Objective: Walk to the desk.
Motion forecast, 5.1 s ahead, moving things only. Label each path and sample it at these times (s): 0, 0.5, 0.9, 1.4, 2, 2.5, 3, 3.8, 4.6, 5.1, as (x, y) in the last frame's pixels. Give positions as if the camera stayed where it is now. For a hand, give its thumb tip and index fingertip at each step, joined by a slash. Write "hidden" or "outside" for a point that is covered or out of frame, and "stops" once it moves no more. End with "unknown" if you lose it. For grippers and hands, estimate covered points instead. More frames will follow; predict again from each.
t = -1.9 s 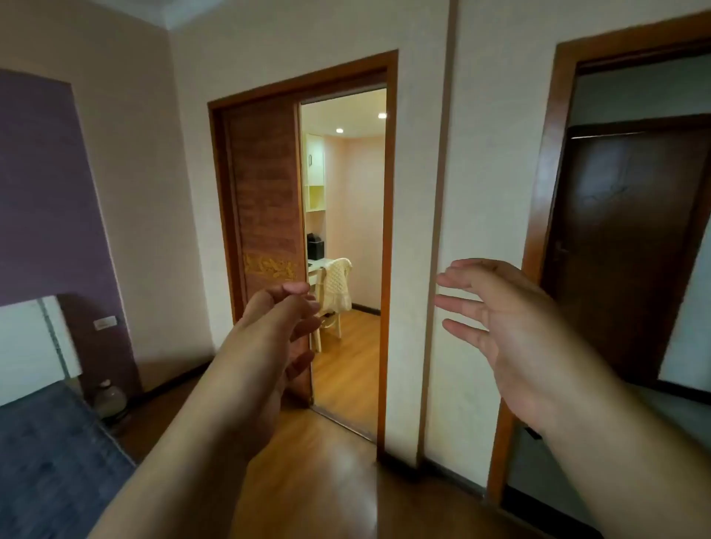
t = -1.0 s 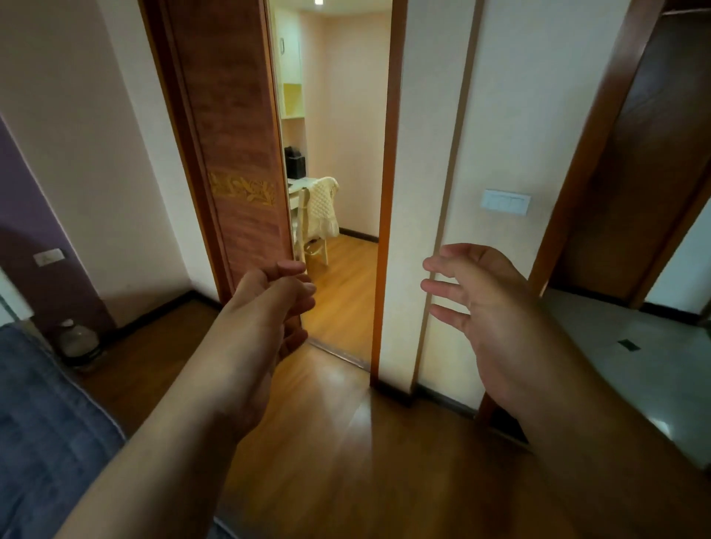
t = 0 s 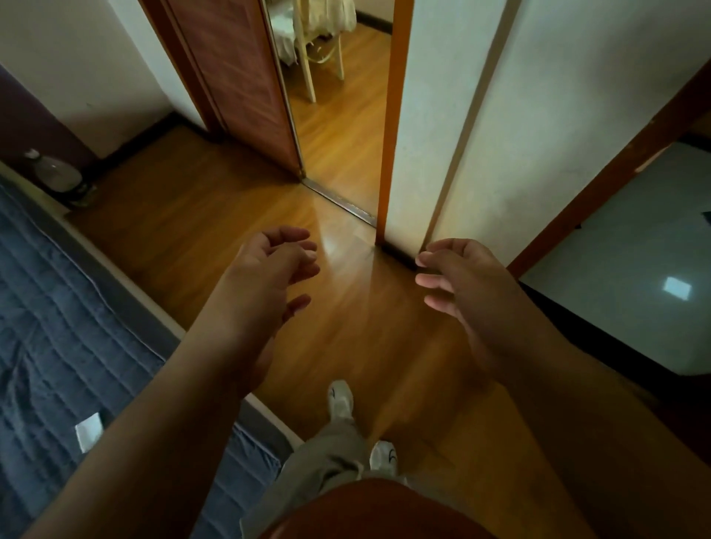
left hand: (303, 250)/(309, 230) (270, 128)/(276, 111) (236, 69)/(239, 53) (228, 15)/(232, 3) outside outside outside outside outside outside
right hand: (420, 255)/(426, 248) (346, 136)/(351, 136) (302, 77)/(307, 82) (289, 26)/(293, 27) outside outside outside outside outside outside

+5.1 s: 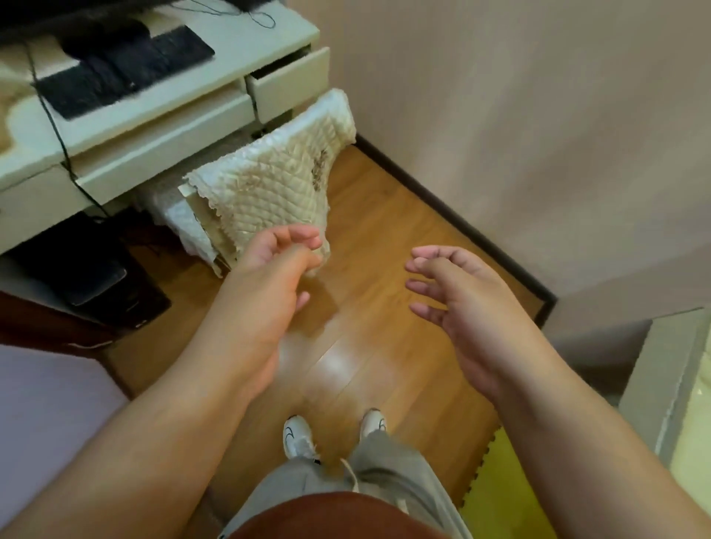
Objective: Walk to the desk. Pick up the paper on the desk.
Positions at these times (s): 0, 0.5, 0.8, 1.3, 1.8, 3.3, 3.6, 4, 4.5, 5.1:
left hand: (315, 253)/(323, 228) (273, 143)/(272, 113) (254, 95)/(238, 65) (81, 125)/(50, 98) outside outside outside outside outside outside
right hand: (416, 258)/(407, 252) (331, 125)/(318, 123) (296, 76)/(286, 76) (162, 97)/(150, 98) outside outside outside outside outside outside

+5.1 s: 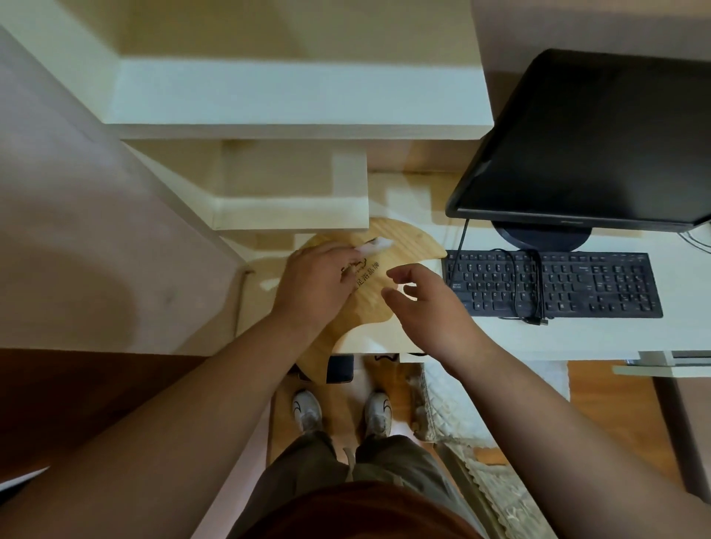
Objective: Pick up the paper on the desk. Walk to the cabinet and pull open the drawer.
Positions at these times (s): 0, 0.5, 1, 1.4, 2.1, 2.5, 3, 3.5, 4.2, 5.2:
white printed paper packet: (358, 248) (370, 233) (387, 251) (394, 282) outside outside outside outside hidden hidden
left hand: (350, 268)/(359, 251) (337, 243)/(328, 238) (327, 274)/(316, 235) (311, 332)/(302, 306) outside outside outside outside unknown
right hand: (387, 284)/(387, 270) (383, 275)/(402, 226) (405, 286)/(401, 264) (421, 328)/(410, 300) outside outside outside unknown

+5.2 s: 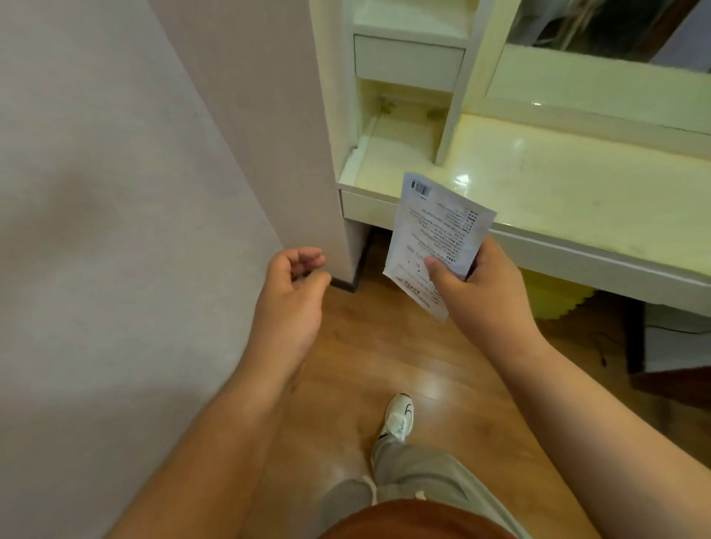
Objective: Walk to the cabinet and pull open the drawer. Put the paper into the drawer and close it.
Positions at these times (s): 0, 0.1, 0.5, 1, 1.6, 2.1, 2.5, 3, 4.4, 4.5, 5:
white printed paper packet: (435, 242) (454, 228) (475, 189) (497, 138) (619, 143) (672, 164) (635, 204) (616, 228) (618, 245) stops
cream wooden drawer: (567, 264) (567, 264) (567, 264) (567, 264) (567, 264) (567, 264) (567, 264) (561, 250) (567, 285) (567, 288) (588, 273)
left hand: (324, 269)/(320, 248) (344, 246)/(340, 226) (383, 190)/(382, 171) (416, 127)/(421, 110) (520, 145)/(526, 129) (564, 174)/(565, 163) (539, 214)/(534, 207) (508, 240)/(510, 237) (486, 277)/(500, 275) (485, 280)/(497, 278) (543, 274)/(551, 281)
right hand: (431, 257)/(443, 237) (450, 240)/(461, 224) (472, 202)/(483, 193) (493, 151)/(505, 149) (614, 151)/(622, 148) (673, 173)/(672, 168) (634, 213)/(634, 210) (613, 237)/(616, 233) (613, 255)/(615, 247) stops

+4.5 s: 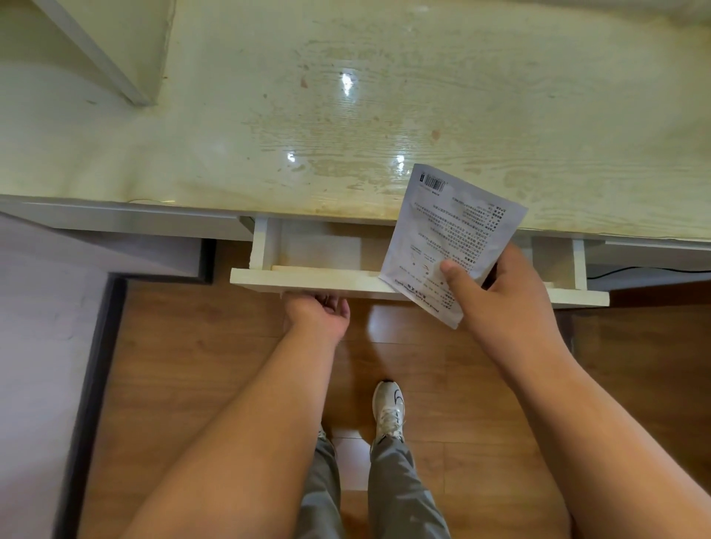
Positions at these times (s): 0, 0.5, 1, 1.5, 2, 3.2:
white printed paper packet: (450, 243) (443, 247) (396, 262) (392, 275) (380, 254) (390, 240)
cream wooden drawer: (420, 278) (422, 284) (422, 284) (422, 284) (422, 284) (426, 256)
left hand: (305, 288)/(319, 285) (348, 304)/(361, 315) (353, 261)/(327, 218) (360, 278)/(354, 269) (368, 259)/(360, 260) (365, 308)/(340, 256)
right hand: (449, 259)/(455, 238) (453, 258)/(447, 240) (441, 281)/(471, 251) (419, 286)/(418, 278) (396, 280)/(413, 249) (408, 297)/(427, 259)

